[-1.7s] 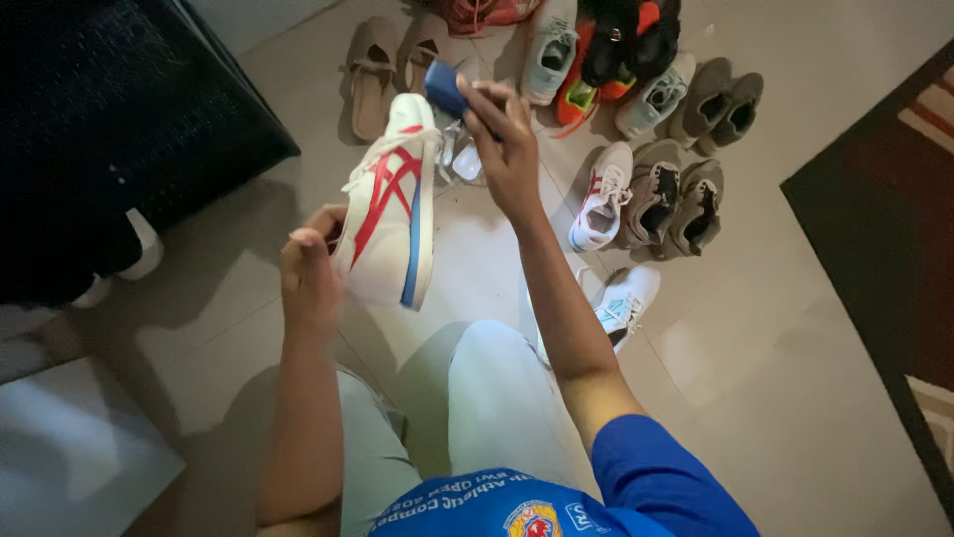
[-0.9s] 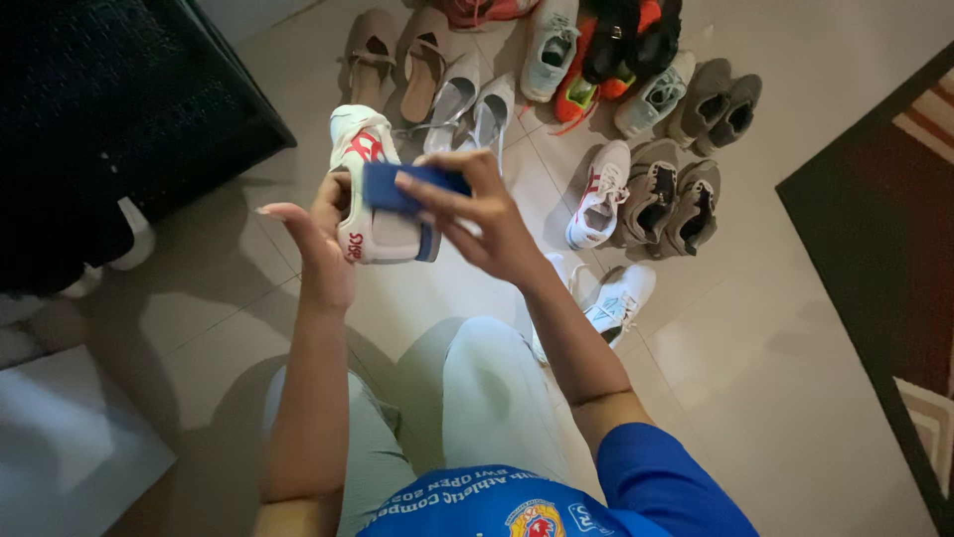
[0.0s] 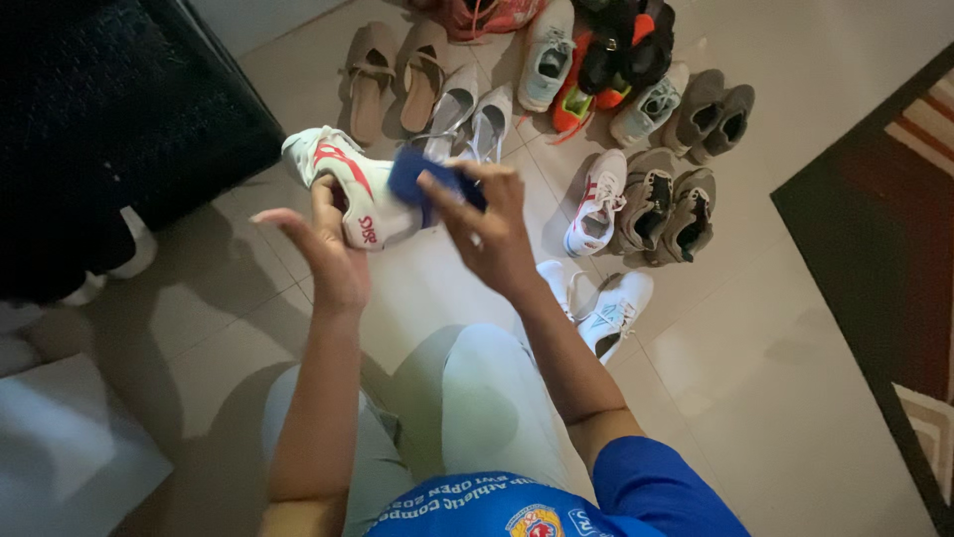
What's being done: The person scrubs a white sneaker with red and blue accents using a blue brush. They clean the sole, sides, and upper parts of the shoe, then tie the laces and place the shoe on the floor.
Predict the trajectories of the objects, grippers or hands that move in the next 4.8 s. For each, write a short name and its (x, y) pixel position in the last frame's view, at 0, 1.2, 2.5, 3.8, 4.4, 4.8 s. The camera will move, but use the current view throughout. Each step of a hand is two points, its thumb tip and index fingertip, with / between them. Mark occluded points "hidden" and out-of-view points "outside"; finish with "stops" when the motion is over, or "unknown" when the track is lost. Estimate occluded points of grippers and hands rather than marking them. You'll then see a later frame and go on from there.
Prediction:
white sneaker with red and blue stripes: (355, 182) (350, 174) (330, 187) (338, 178) (347, 181) (344, 185)
blue shoe brush: (432, 182) (435, 158) (383, 177) (481, 147) (465, 162) (461, 168)
left hand: (264, 230)/(327, 164) (327, 166)/(315, 154) (268, 179)/(303, 163) (252, 192)/(276, 179) (263, 218)/(292, 197) (258, 215)/(287, 191)
right hand: (439, 212)/(422, 179) (431, 184)/(418, 163) (392, 204)/(376, 169) (470, 161)/(491, 135) (447, 187)/(487, 159) (446, 198)/(485, 165)

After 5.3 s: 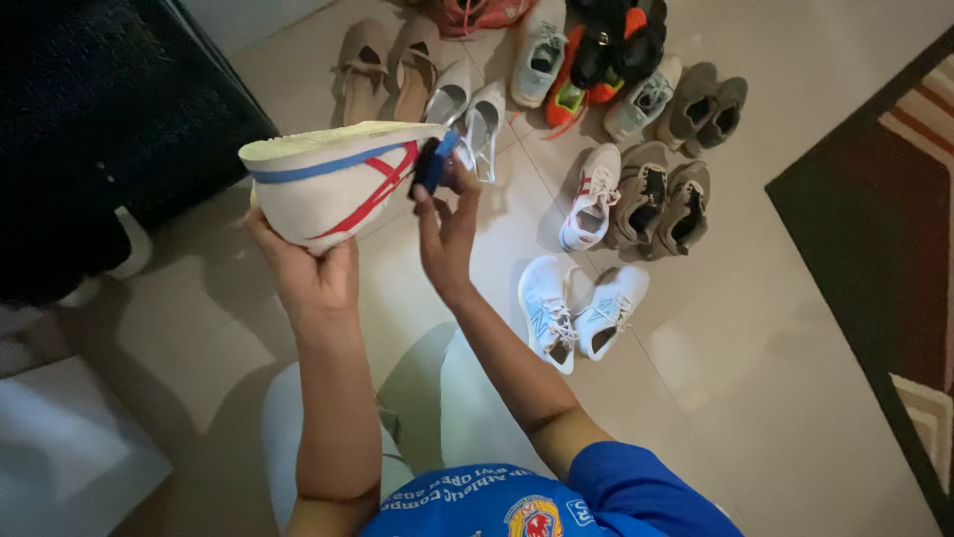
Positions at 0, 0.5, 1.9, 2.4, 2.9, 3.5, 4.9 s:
white sneaker with red and blue stripes: (340, 180) (333, 179) (320, 178) (338, 188) (343, 186) (342, 182) (367, 201)
blue shoe brush: (434, 164) (421, 173) (447, 148) (432, 156) (405, 172) (418, 166) (448, 151)
left hand: (260, 198)/(278, 180) (256, 192)/(273, 167) (247, 204)/(267, 178) (268, 202)/(292, 176) (266, 195)/(292, 169) (277, 207)/(301, 182) (310, 233)/(332, 201)
right hand: (419, 197)/(455, 158) (406, 210)/(443, 172) (439, 159)/(454, 123) (428, 177)/(442, 141) (406, 211)/(425, 171) (419, 207)/(437, 172) (455, 178)/(453, 142)

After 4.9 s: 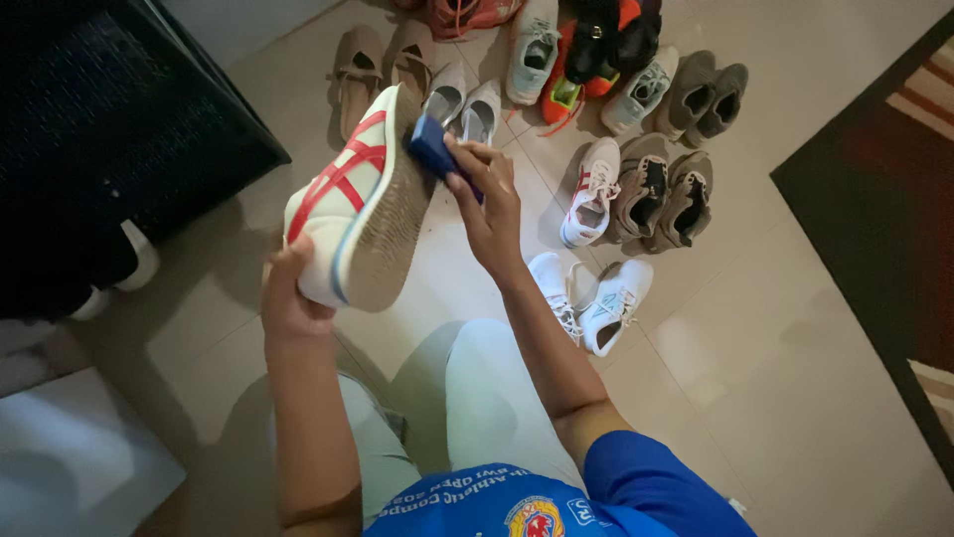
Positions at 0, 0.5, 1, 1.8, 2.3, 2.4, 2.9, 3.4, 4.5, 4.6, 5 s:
white sneaker with red and blue stripes: (361, 206) (356, 209) (389, 220) (402, 216) (389, 236) (386, 232) (387, 192) (393, 170) (419, 128) (410, 126) (394, 120)
blue shoe brush: (440, 154) (417, 165) (446, 113) (440, 125) (400, 156) (400, 160) (417, 157) (438, 153) (446, 180) (473, 153) (452, 130)
left hand: (304, 239)/(327, 207) (344, 279)/(334, 244) (398, 314)/(382, 285) (404, 317)/(412, 301) (395, 310)/(409, 300) (391, 309)/(409, 294) (389, 287)/(403, 271) (387, 274)/(398, 254) (362, 213)/(366, 206) (363, 210)/(374, 199) (357, 201)/(356, 190)
right hand: (447, 180)/(444, 144) (431, 193)/(426, 163) (453, 142)/(450, 106) (436, 148)/(433, 116) (411, 182)/(407, 154) (405, 190)/(400, 159) (420, 188)/(410, 154) (447, 193)/(429, 154) (449, 218)/(442, 186) (470, 193)/(466, 156) (452, 171)/(448, 129)

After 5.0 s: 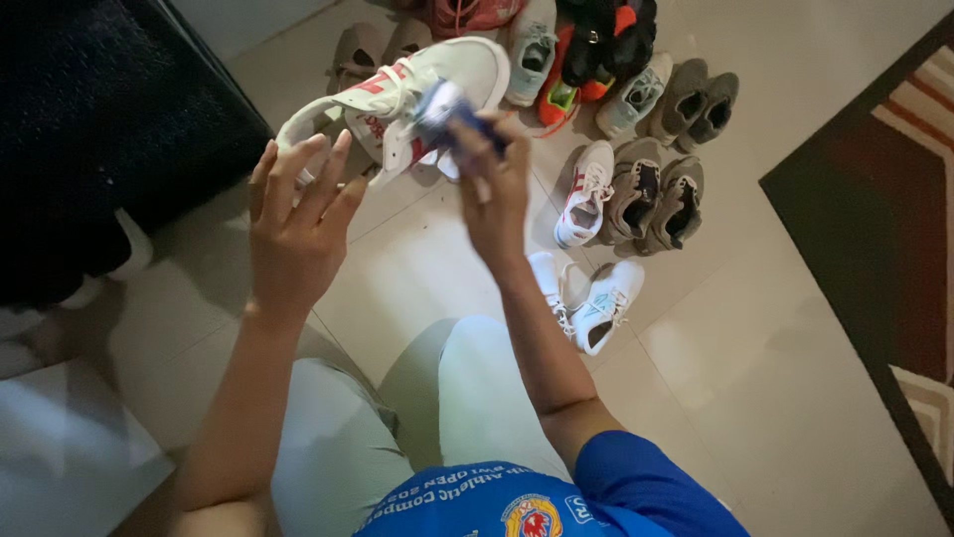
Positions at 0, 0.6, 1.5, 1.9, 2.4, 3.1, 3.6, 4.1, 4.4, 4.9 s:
white sneaker with red and blue stripes: (400, 109) (390, 93) (399, 71) (395, 89) (405, 128) (338, 157) (349, 181) (355, 181) (366, 193) (374, 216)
blue shoe brush: (456, 121) (431, 147) (374, 184) (435, 153) (561, 104) (488, 210) (452, 184) (434, 169) (428, 168) (430, 128)
left hand: (360, 189)/(360, 178) (347, 178)/(344, 172) (340, 157)/(337, 146) (337, 171)/(338, 164) (325, 185)/(330, 184) (304, 105)/(282, 109) (328, 118)/(319, 134) (363, 149)/(347, 150) (373, 166)/(357, 165) (387, 194)/(372, 185)
right hand: (454, 163)/(453, 119) (445, 188)/(452, 154) (383, 223)/(389, 191) (441, 188)/(448, 155) (534, 109)/(542, 85) (442, 218)/(478, 191) (449, 205)/(452, 162) (434, 196)/(428, 158) (438, 197)/(434, 160) (437, 168)/(439, 128)

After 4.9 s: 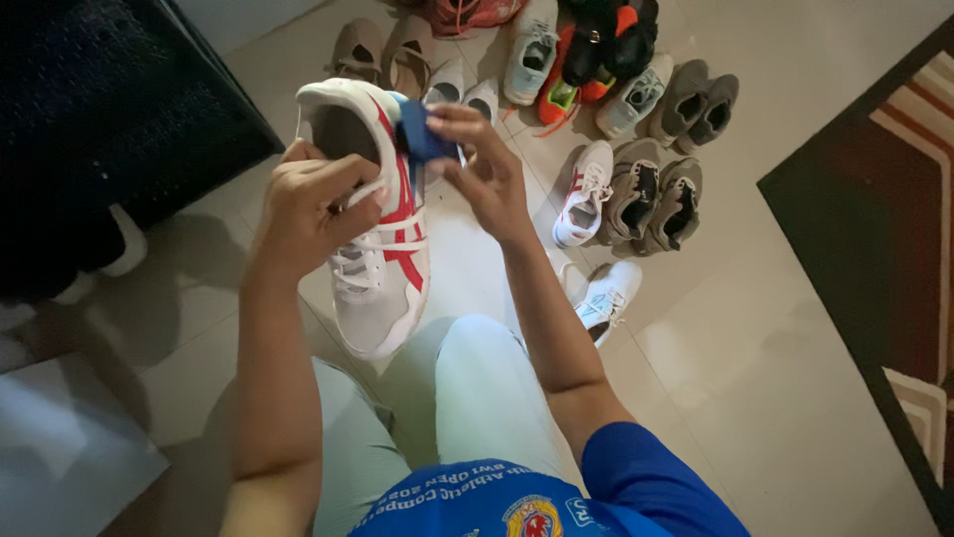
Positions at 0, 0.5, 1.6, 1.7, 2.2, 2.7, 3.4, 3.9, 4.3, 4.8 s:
white sneaker with red and blue stripes: (373, 221) (377, 236) (379, 254) stops
blue shoe brush: (428, 133) (448, 120) (465, 155) (460, 147) (467, 129) (478, 128) (462, 173) (468, 169) (462, 190) (470, 191)
left hand: (386, 198)/(370, 190) (390, 226)/(381, 205) (389, 241)/(383, 217) (391, 245)/(382, 222) (392, 248)/(384, 225) (400, 249)/(389, 229) (391, 244)/(382, 226) (397, 248)/(386, 230) (393, 245)/(383, 232) (392, 246)/(384, 224)
right hand: (435, 173)/(437, 133) (448, 158)/(454, 121) (471, 188)/(475, 149) (466, 181)/(469, 140) (465, 165)/(467, 128) (473, 161)/(479, 122) (469, 202)/(468, 164) (467, 203)/(468, 165) (467, 224)/(465, 188) (466, 223)/(466, 188)

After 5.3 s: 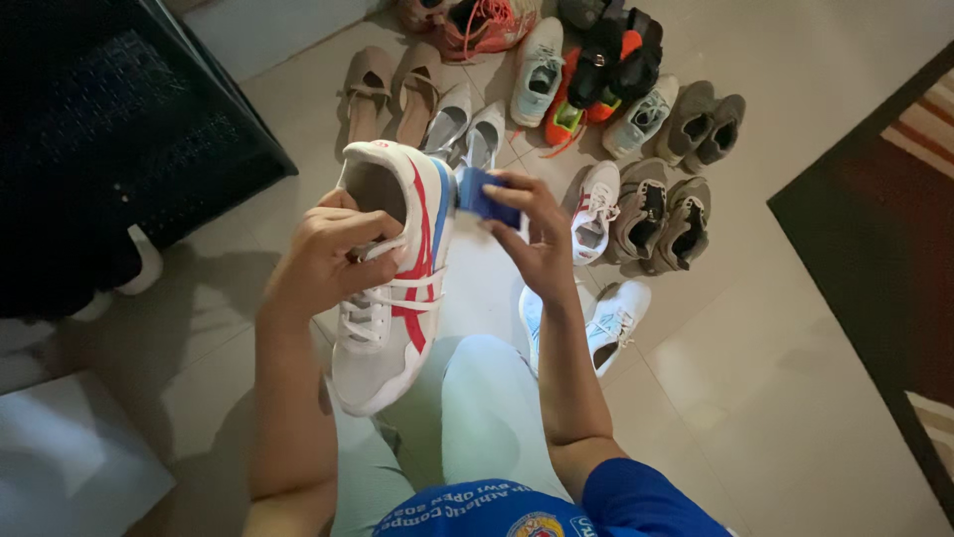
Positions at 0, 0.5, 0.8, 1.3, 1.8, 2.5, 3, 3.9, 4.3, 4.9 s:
white sneaker with red and blue stripes: (389, 277) (383, 274) (376, 253) (376, 251) (369, 242) (372, 241) (365, 233) (357, 213) (398, 237) (381, 222)
blue shoe brush: (489, 197) (481, 203) (454, 250) (466, 240) (464, 240) (444, 267) (453, 245) (488, 227) (444, 198) (430, 223)
left hand: (402, 268)/(391, 246) (393, 255)/(383, 234) (375, 221)/(365, 211) (371, 210)/(360, 201) (368, 199)/(357, 204) (368, 203)/(355, 195) (347, 179)/(344, 187) (310, 161)/(316, 173) (378, 179)/(368, 193) (362, 167)/(355, 180)
right hand: (478, 231)/(484, 195) (472, 238)/(476, 201) (459, 280)/(454, 245) (464, 283)/(463, 245) (462, 278)/(458, 242) (456, 290)/(447, 258) (453, 277)/(450, 238) (473, 255)/(473, 219) (437, 232)/(430, 196) (436, 255)/(416, 227)

